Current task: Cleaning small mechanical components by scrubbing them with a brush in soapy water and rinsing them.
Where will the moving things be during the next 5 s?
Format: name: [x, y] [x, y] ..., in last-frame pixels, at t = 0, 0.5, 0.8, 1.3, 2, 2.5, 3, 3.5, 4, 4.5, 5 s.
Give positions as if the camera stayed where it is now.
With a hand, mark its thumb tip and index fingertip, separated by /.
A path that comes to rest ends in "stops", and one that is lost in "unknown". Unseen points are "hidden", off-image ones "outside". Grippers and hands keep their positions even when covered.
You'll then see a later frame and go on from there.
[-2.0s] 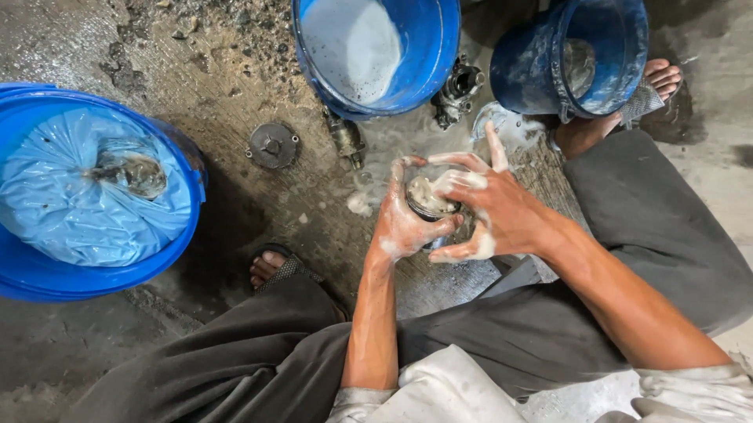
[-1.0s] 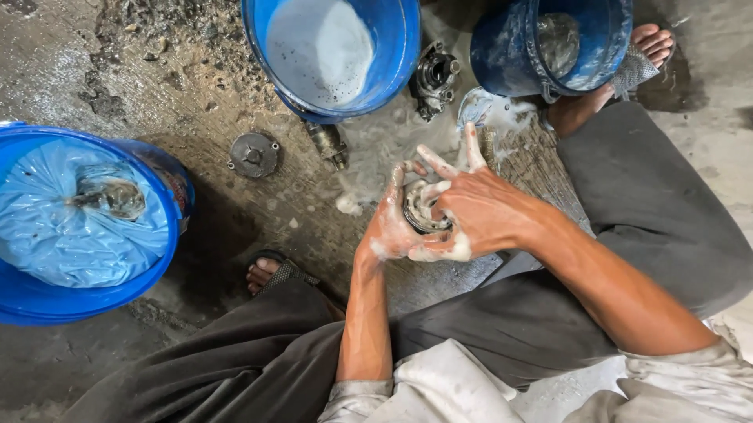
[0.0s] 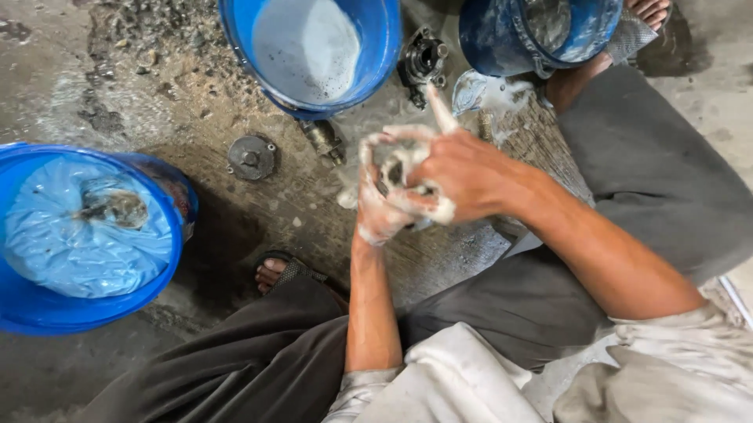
black cylindrical metal motor casing: [401, 179] [336, 164] [331, 173] [298, 179] [285, 189] [302, 181] [336, 176] [328, 151] [251, 126] outside outside
worn yellow sponge: [407, 172] [376, 171] [368, 178] [440, 154] [445, 149] stops
left hand: [436, 200]/[389, 128] [309, 150]/[325, 139] [295, 163]/[315, 149] [253, 177]/[282, 151] [240, 184]/[277, 145] [253, 182]/[296, 138] [294, 154]/[310, 130] [299, 153]/[313, 121] [196, 119]/[229, 66] outside outside
right hand: [405, 194]/[436, 205] [359, 193]/[356, 157] [348, 196]/[360, 185] [446, 181]/[457, 159] [388, 194]/[376, 157] [342, 235]/[346, 224] [356, 211]/[339, 176] [294, 206]/[272, 152] outside outside outside

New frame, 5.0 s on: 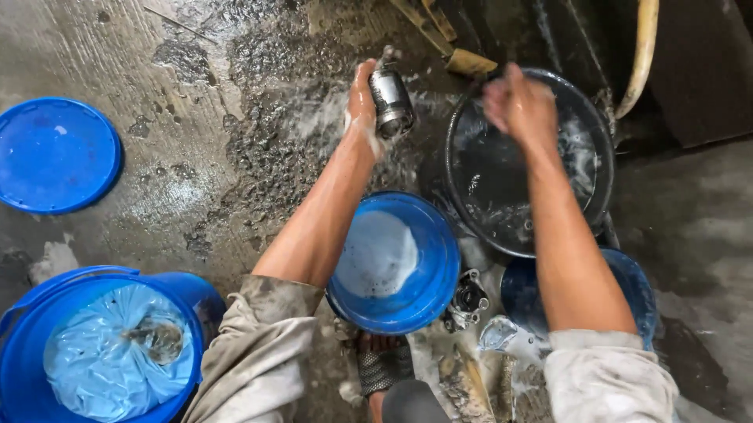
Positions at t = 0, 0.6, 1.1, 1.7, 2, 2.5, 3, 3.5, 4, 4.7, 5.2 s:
black cylindrical metal motor casing: [391, 102] [410, 93] [400, 105] [403, 105] [401, 111] [393, 105] [401, 100] [382, 100] [377, 110] [369, 97] [358, 111]
left hand: [369, 63]/[383, 80] [394, 66]/[390, 85] [369, 52]/[391, 60] [389, 64]/[399, 75] [392, 70]/[396, 84] [380, 66]/[387, 78] [369, 71]/[395, 82] [347, 76]/[383, 83] [353, 73]/[395, 83] [334, 68]/[376, 81] [332, 72]/[363, 90]
right hand: [514, 72]/[492, 98] [448, 81]/[417, 98] [537, 161]/[531, 161] [530, 109]/[522, 114] [529, 116]/[507, 119] [530, 125]/[524, 129] [453, 77]/[427, 93] [522, 146]/[519, 151] [505, 59]/[478, 94] [457, 75]/[424, 95] [541, 169]/[537, 172]

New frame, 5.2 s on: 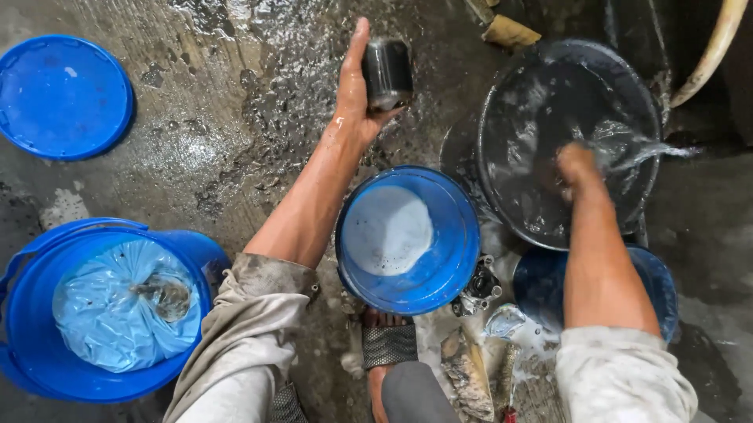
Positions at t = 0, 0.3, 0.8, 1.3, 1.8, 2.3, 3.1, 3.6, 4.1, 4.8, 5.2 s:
black cylindrical metal motor casing: [388, 75] [393, 82] [353, 89] [196, 160] [173, 171] [115, 87] outside outside outside hidden hidden
left hand: [360, 30]/[391, 54] [366, 34]/[399, 57] [320, 36]/[360, 65] [167, 83]/[238, 103] [116, 120]/[233, 115] [118, 46]/[140, 59] outside outside [346, 318]/[320, 287] [338, 324]/[320, 308] [343, 326]/[337, 319]
right hand: [568, 155]/[564, 159] [514, 61]/[480, 58] [351, 130]/[381, 68] [269, 192]/[253, 132] [261, 185]/[240, 140] [203, 186]/[194, 139] [230, 209]/[224, 181] [270, 206]/[271, 172] [440, 361]/[439, 301] [469, 354]/[477, 331] [472, 385]/[487, 346]

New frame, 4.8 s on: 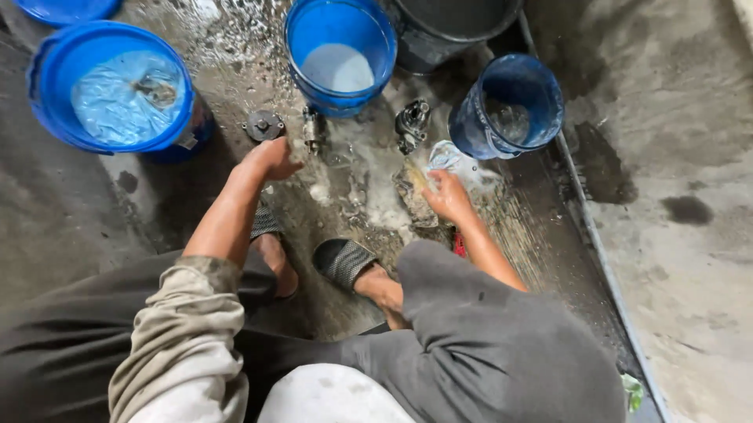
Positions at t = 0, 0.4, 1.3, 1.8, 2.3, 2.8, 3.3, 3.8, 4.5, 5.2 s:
worn yellow sponge: [415, 195] [415, 195] [473, 178] [416, 49] [350, 54] [359, 108] [419, 124] [427, 151] [420, 178] [418, 184]
flanged metal starter nose housing: [412, 125] [412, 125] [427, 125] [391, 139] [386, 149] [386, 149] [386, 149] [397, 154] [400, 156] [404, 156]
small bright blue bucket of soapy water: [341, 52] [341, 52] [341, 52] [341, 52] [357, 52] [373, 64] [359, 76] stops
left hand: [301, 165]/[287, 157] [305, 165]/[301, 162] [436, 140]/[433, 109] [391, 125]/[371, 110] [349, 103]/[305, 88] [366, 122]/[328, 97] [343, 101]/[328, 97] [399, 172]/[398, 140] [394, 178]/[396, 139] [398, 179]/[392, 143]
right hand: [419, 189]/[427, 173] [421, 212]/[434, 176] [471, 181]/[477, 167] [431, 52]/[429, 37] [364, 60]/[355, 46] [355, 101]/[350, 95] [417, 122]/[430, 93] [414, 153]/[425, 140] [410, 180]/[406, 171] [411, 185]/[402, 178]

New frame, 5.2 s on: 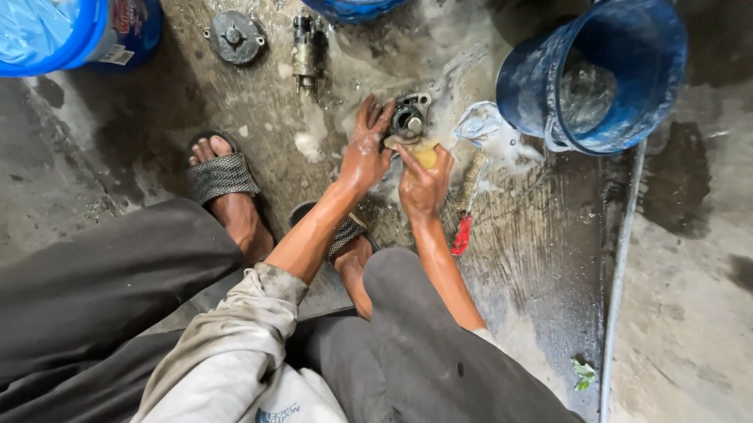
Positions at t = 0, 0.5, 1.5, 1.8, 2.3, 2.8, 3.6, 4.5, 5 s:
worn yellow sponge: [419, 154] [418, 158] [418, 165] [415, 164] [425, 160] [436, 76] [441, 113] [453, 128] [423, 114]
flanged metal starter nose housing: [407, 120] [407, 124] [408, 111] [408, 108] [409, 107] [407, 107] [420, 105] [399, 116] [386, 102]
left hand: [392, 146]/[393, 100] [391, 156]/[396, 99] [370, 130]/[401, 76] [384, 109]/[390, 65] [382, 93]/[384, 72] [408, 103]/[411, 55] [421, 59]/[435, 57] [367, 88]/[362, 82] [382, 88]/[343, 69]
right hand: [408, 156]/[398, 145] [407, 164]/[406, 149] [432, 141]/[428, 135] [431, 140]/[429, 137] [447, 140]/[445, 136] [419, 85]/[435, 65] [442, 111]/[451, 93] [444, 129]/[458, 114] [409, 125]/[420, 110]

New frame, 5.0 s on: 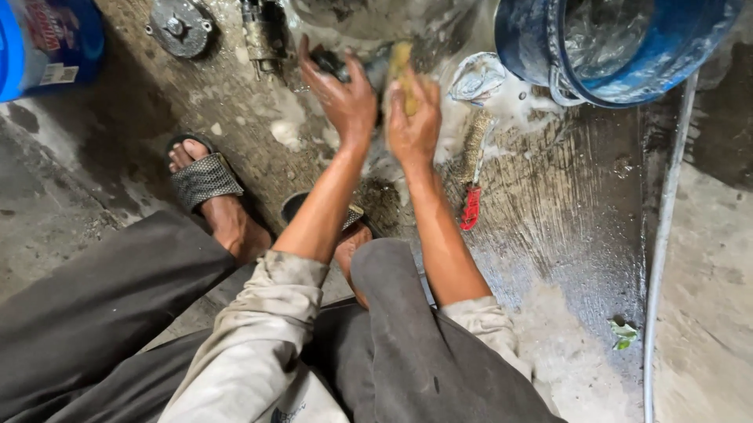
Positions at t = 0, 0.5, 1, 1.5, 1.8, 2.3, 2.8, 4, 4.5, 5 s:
worn yellow sponge: [404, 75] [406, 55] [429, 76] [417, 84] [389, 96] [469, 4] stops
flanged metal starter nose housing: [359, 68] [362, 75] [369, 79] [365, 74] [354, 76] [369, 89] [364, 56] [364, 67] [371, 69] [365, 70]
red-handled wire brush: [475, 173] [475, 173] [475, 173] [475, 173] [475, 173] [475, 173] [478, 177] [444, 68] [449, 77] [442, 65]
left hand: [351, 51]/[300, 39] [343, 39]/[313, 13] [342, 39]/[317, 29] [337, 34]/[294, 4] [339, 36]/[300, 13] [335, 74]/[320, 58] [385, 58]/[340, 32] [381, 64]/[352, 30] stops
right hand: [390, 91]/[402, 68] [400, 62]/[411, 33] [416, 86]/[423, 65] [404, 91]/[404, 87] [378, 105]/[369, 85] [476, 156]/[499, 143] [453, 201]/[483, 181] [424, 128]/[423, 96] [423, 135]/[422, 107] [422, 123]/[428, 89]

